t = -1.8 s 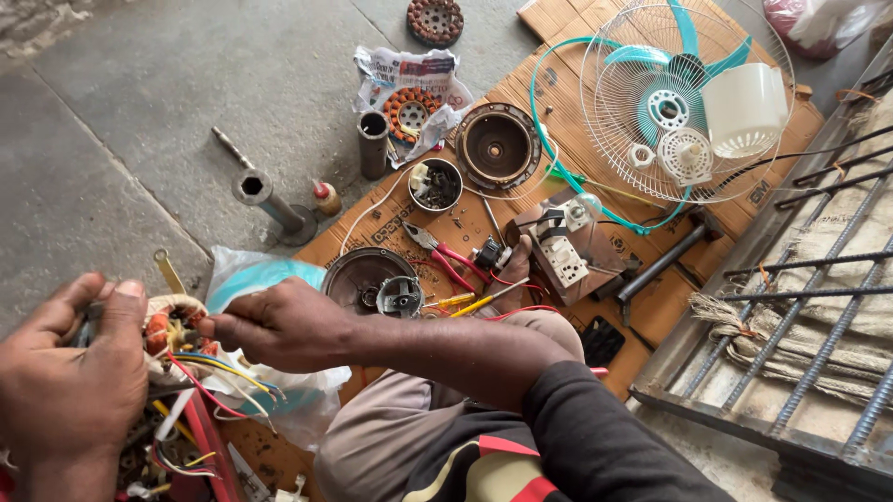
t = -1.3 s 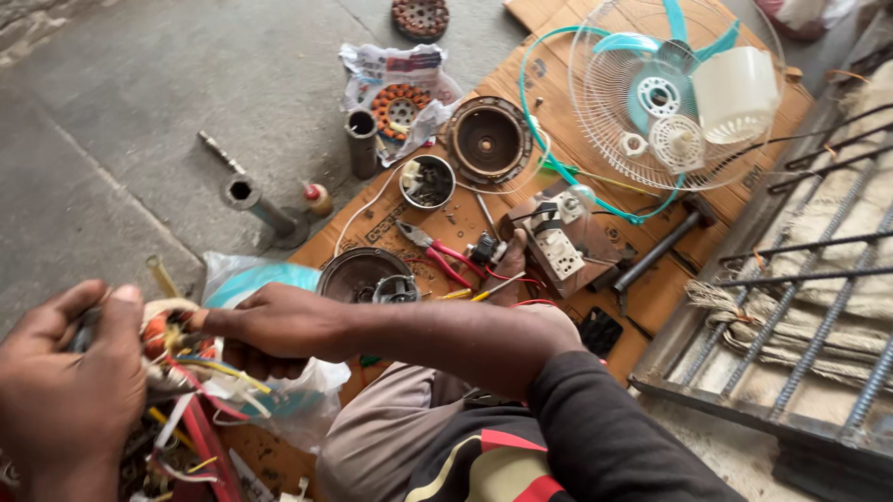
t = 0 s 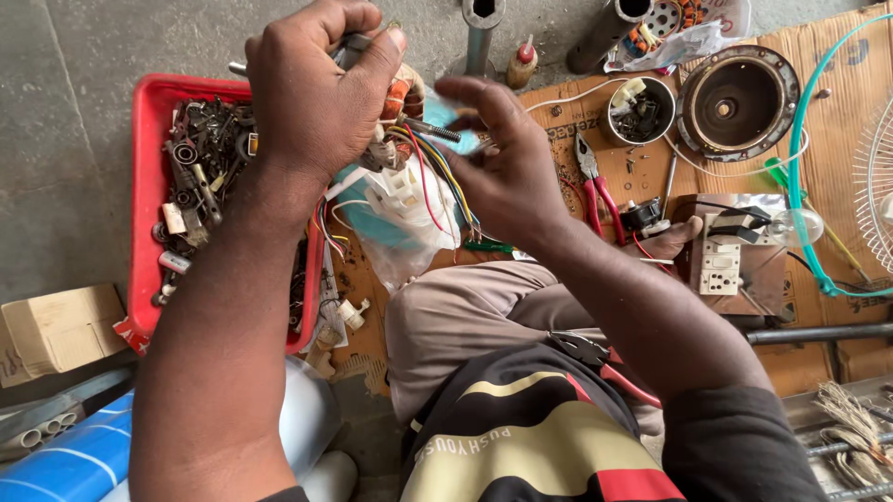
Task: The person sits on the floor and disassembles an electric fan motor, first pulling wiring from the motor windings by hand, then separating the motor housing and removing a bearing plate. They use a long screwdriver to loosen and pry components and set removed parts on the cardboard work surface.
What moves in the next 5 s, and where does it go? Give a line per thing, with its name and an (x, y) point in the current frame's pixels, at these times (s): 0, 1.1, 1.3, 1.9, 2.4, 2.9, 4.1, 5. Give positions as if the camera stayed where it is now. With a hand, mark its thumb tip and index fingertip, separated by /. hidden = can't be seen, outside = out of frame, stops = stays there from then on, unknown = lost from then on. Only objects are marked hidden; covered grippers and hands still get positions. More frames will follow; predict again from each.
electric fan motor with copper windings, shaft and wires: (374, 92) (372, 89) (371, 90) (374, 90) (388, 106) (390, 107) (379, 109) (386, 85)
left hand: (396, 33)/(383, 25) (396, 31)/(381, 31) (397, 30)/(383, 34) (396, 33)/(387, 39) outside/(392, 59) outside/(403, 30) (353, 1)/(393, 26) (373, 163)/(337, 21)
right hand: (433, 128)/(433, 115) (428, 135)/(431, 127) (434, 145)/(435, 112) (437, 139)/(436, 111) (402, 81)/(398, 106) (407, 79)/(406, 96) (381, 156)/(395, 49) (422, 150)/(403, 19)

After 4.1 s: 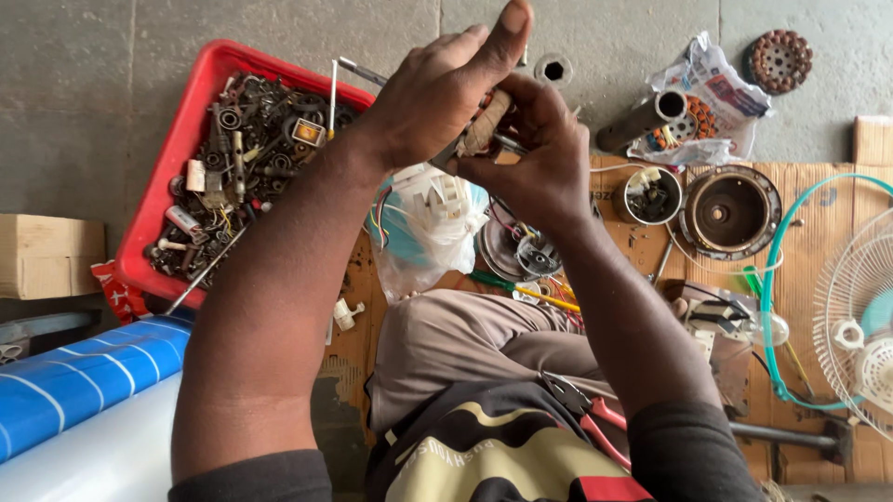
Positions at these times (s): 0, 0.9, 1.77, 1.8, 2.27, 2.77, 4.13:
left hand: (506, 32)/(496, 62) (440, 171)/(447, 45) (516, 103)/(458, 46) (515, 98)/(459, 50) (501, 107)/(476, 68) (504, 120)/(496, 81) (506, 58)/(465, 64)
right hand: (454, 166)/(494, 81) (484, 172)/(502, 60) (440, 167)/(533, 69) (440, 167)/(535, 73) (565, 85)/(511, 65) (552, 56)/(495, 50) (523, 123)/(506, 183)

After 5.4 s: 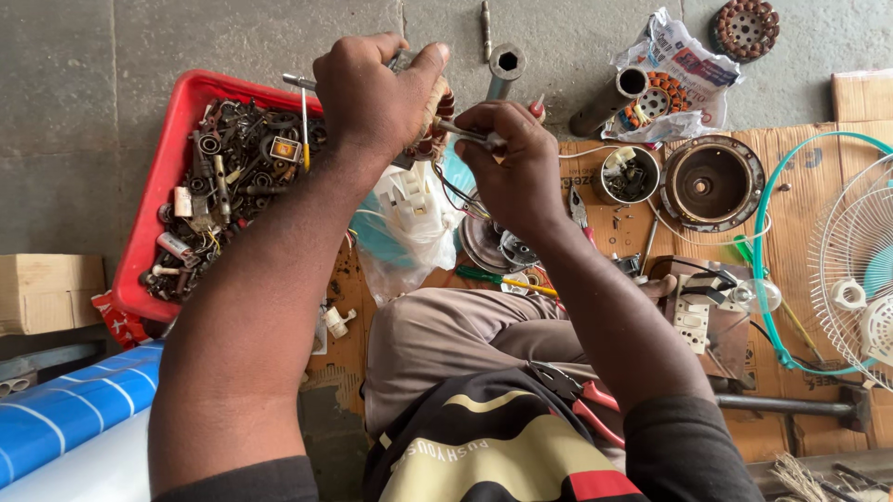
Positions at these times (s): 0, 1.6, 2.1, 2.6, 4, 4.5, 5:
electric fan motor with copper windings, shaft and wires: (416, 112) hidden hidden (414, 112) (353, 153) (418, 107) (411, 105)
gray metal motor end cover: (518, 248) (518, 248) (522, 238) (596, 240) (513, 242) stops
small oil bottle with red cap: (536, 112) (536, 112) (536, 112) (536, 112) (555, 109) (579, 70) (542, 39)
right hand: (449, 132)/(466, 128) (621, 154)/(638, 146) (521, 235)/(528, 241) (625, 230)/(605, 208) (567, 105)/(541, 109) (600, 87)/(585, 77) (555, 54)/(576, 34)

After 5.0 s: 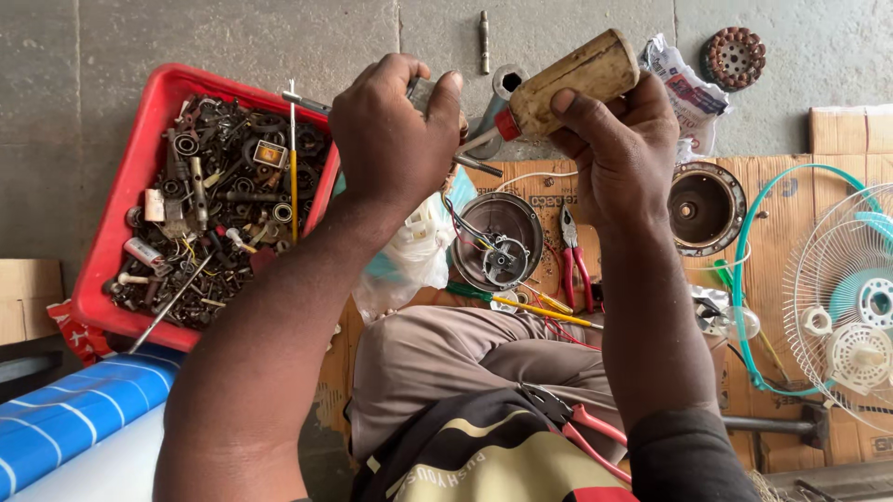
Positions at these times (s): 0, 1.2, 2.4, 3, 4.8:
small oil bottle with red cap: (569, 86) (568, 86) (602, 101) (623, 110) (556, 252)
right hand: (574, 95)/(594, 74) (566, 97)/(600, 72) (599, 109)/(636, 86) (622, 117)/(657, 99) (550, 237)/(570, 243)

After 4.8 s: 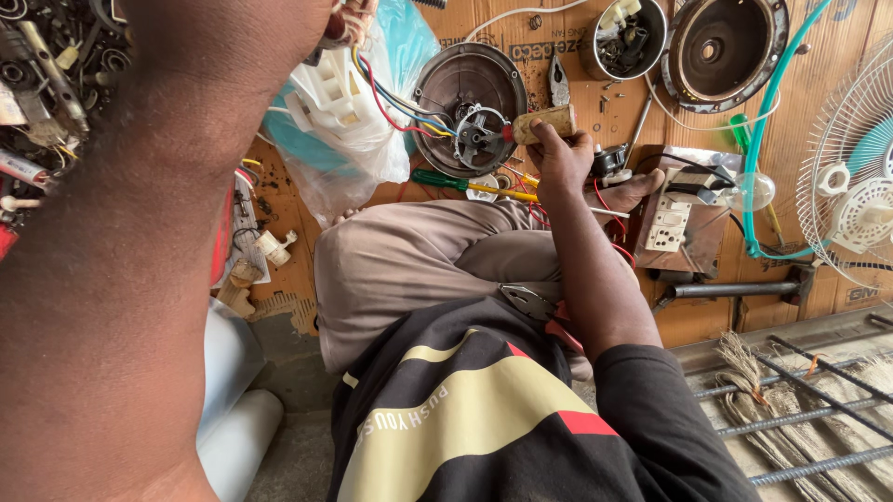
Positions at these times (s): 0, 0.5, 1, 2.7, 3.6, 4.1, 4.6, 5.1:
gray metal motor end cover: (480, 137) (480, 137) (480, 137) (646, 98) (528, 101) (428, 86) (463, 94) (518, 115)
small oil bottle with red cap: (541, 125) (537, 125) (566, 76) outside stops
right hand: (535, 103)/(559, 109) (527, 99)/(555, 103) (579, 50)/(556, 64) (744, 75)/(662, 43) (508, 170)/(547, 27) (422, 155)/outside (437, 165)/outside (505, 157)/(546, 47)

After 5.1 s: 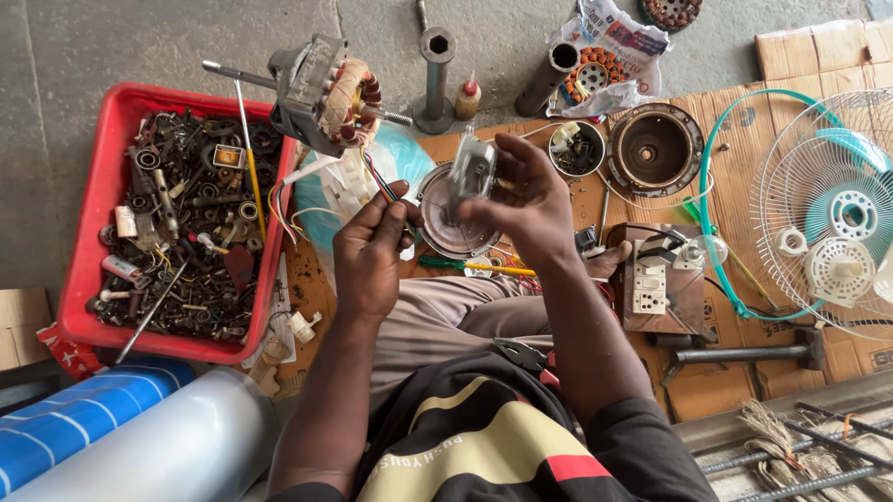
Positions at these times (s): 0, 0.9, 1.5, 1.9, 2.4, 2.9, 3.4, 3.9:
electric fan motor with copper windings, shaft and wires: (325, 95) (325, 95) (325, 95) (325, 95) (325, 95) (325, 95) (325, 95) (351, 109)
gray metal motor end cover: (472, 176) (406, 213) (449, 194) (444, 205) (424, 185) (408, 159) (401, 170) (394, 176)
left hand: (399, 207)/(407, 188) (400, 213)/(409, 197) (406, 209)/(412, 196) (409, 207)/(415, 195) (410, 212)/(415, 199) (388, 193)/(396, 191) (385, 196)/(393, 192) (406, 34)/(362, 39)
right hand: (469, 207)/(492, 141) (425, 264)/(435, 176) (456, 205)/(450, 165) (472, 231)/(454, 172) (442, 221)/(427, 145) (424, 199)/(436, 84) (418, 216)/(420, 92) (407, 222)/(418, 106)

